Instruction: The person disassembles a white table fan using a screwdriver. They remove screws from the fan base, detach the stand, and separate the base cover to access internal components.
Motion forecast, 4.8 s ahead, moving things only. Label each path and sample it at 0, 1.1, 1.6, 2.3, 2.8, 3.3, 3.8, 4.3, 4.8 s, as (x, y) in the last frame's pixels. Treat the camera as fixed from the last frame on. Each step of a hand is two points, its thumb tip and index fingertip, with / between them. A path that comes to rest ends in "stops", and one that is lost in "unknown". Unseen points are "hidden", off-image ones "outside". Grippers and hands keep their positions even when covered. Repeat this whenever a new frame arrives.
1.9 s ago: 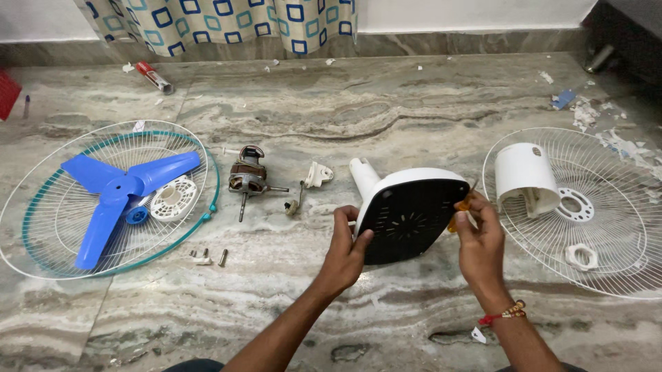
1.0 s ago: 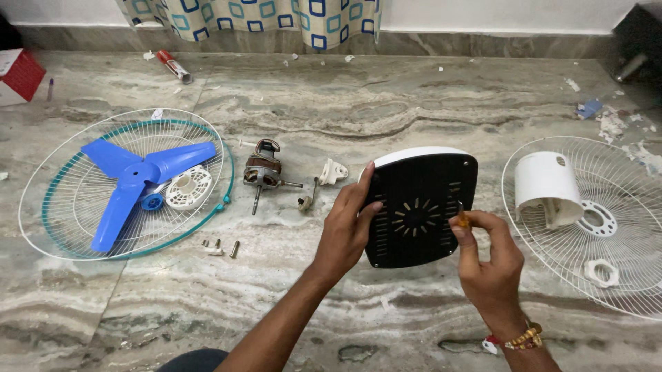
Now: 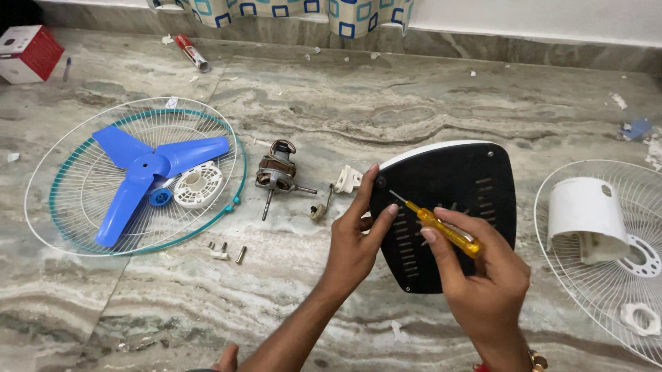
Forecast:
white fan base with black bottom cover: (443, 216) (439, 213) (444, 224) (445, 225) (449, 227) (447, 226) (447, 229) stops
yellow-handled screwdriver: (435, 222) (451, 208) (423, 226) (422, 225) (418, 234) (416, 233) (415, 230) (429, 231) (427, 236)
left hand: (394, 210)/(374, 164) (392, 208)/(371, 161) (398, 216)/(380, 166) (401, 219)/(380, 166) (403, 222)/(388, 171) (401, 223)/(387, 173) (404, 223)/(385, 172) (408, 227)/(391, 176) (405, 228)/(391, 178)
right hand: (431, 231)/(440, 209) (450, 216)/(459, 196) (425, 241)/(433, 216) (423, 244)/(433, 222) (414, 250)/(431, 231) (417, 252)/(426, 231) (418, 253)/(422, 230) (427, 243)/(444, 229) (427, 253)/(440, 237)

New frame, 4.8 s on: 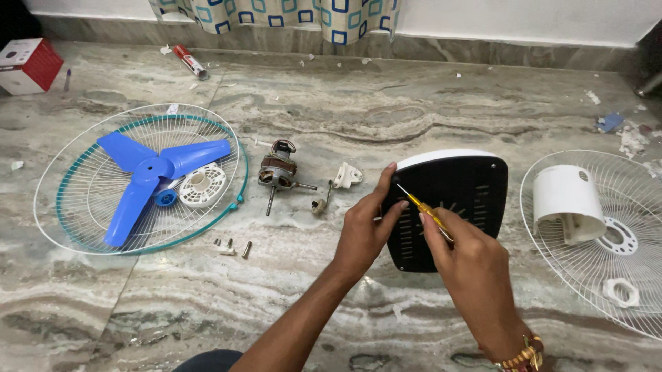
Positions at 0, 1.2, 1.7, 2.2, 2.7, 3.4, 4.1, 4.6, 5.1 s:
white fan base with black bottom cover: (443, 209) (449, 218) (453, 214) stops
yellow-handled screwdriver: (425, 211) (435, 227) (428, 227) (425, 221) (425, 217) (426, 229) (424, 226) (426, 221) (434, 229)
left hand: (405, 207)/(391, 162) (413, 218)/(405, 173) (415, 218)/(407, 173) (415, 215)/(404, 169) (412, 214)/(405, 168) (414, 217)/(405, 170) (417, 220)/(405, 171) (419, 221)/(414, 178) (416, 219)/(414, 178)
right hand: (426, 225)/(437, 212) (428, 229)/(436, 215) (420, 228)/(427, 217) (421, 230)/(429, 215) (429, 222)/(414, 219) (429, 223)/(411, 227) (428, 221)/(405, 223) (429, 224)/(411, 226) (426, 223)/(423, 217)

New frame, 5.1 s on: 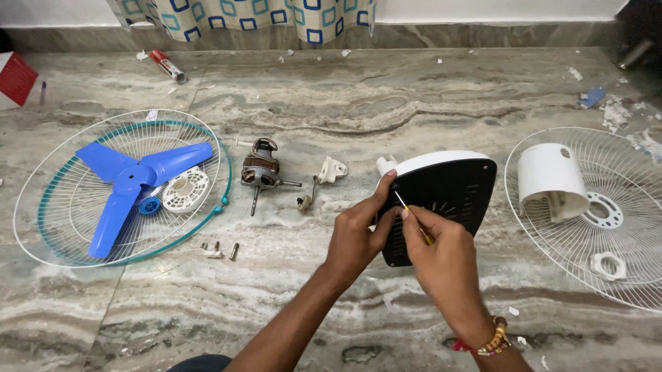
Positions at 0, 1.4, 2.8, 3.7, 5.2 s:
white fan base with black bottom cover: (434, 203) (427, 197) (424, 200) (416, 190) (421, 197)
yellow-handled screwdriver: (414, 219) (407, 214) (402, 208) (399, 206) (410, 211)
left hand: (396, 211)/(391, 170) (390, 206)/(379, 161) (387, 210)/(381, 168) (380, 201)/(367, 157) (386, 208)/(379, 165)
right hand: (406, 214)/(404, 208) (411, 206)/(393, 223) (398, 214)/(404, 214) (405, 207)/(383, 220) (404, 214)/(406, 207)

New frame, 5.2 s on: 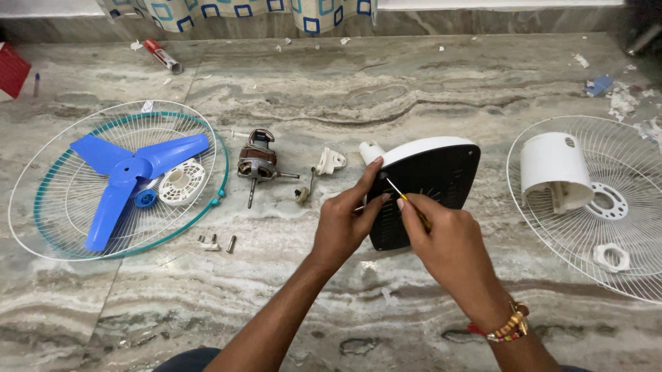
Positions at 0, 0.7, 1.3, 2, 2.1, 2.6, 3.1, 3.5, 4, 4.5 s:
yellow-handled screwdriver: (409, 204) (399, 198) (398, 199) (406, 203) (408, 204) (399, 196) (398, 196) (398, 196) stops
right hand: (403, 206)/(405, 199) (403, 199)/(387, 213) (402, 198)/(383, 210) (401, 205)/(403, 201) (401, 204)/(402, 205) (401, 196)/(385, 209) (401, 196)/(383, 208) (397, 198)/(384, 210) (405, 197)/(387, 213) (396, 212)/(405, 204)

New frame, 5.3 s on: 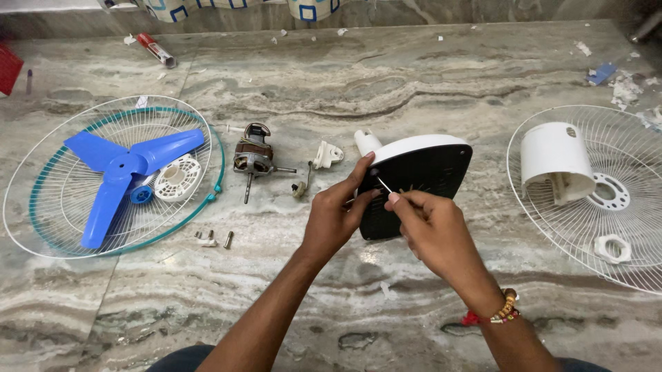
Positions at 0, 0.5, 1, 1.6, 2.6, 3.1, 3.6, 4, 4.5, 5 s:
right hand: (394, 199)/(388, 213) (399, 192)/(384, 213) (396, 195)/(378, 211) (388, 206)/(399, 197) (402, 193)/(386, 211) (400, 192)/(383, 211) (390, 202)/(400, 195) (396, 202)/(400, 200) (402, 192)/(389, 212) (404, 191)/(389, 211)

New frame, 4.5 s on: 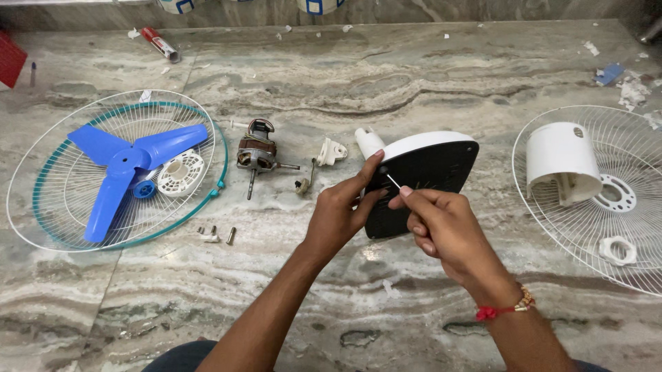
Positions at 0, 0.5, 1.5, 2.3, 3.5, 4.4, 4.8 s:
right hand: (407, 191)/(394, 211) (410, 189)/(394, 210) (397, 199)/(404, 196) (410, 190)/(393, 210) (399, 199)/(402, 196) (408, 188)/(390, 207) (396, 201)/(403, 197)

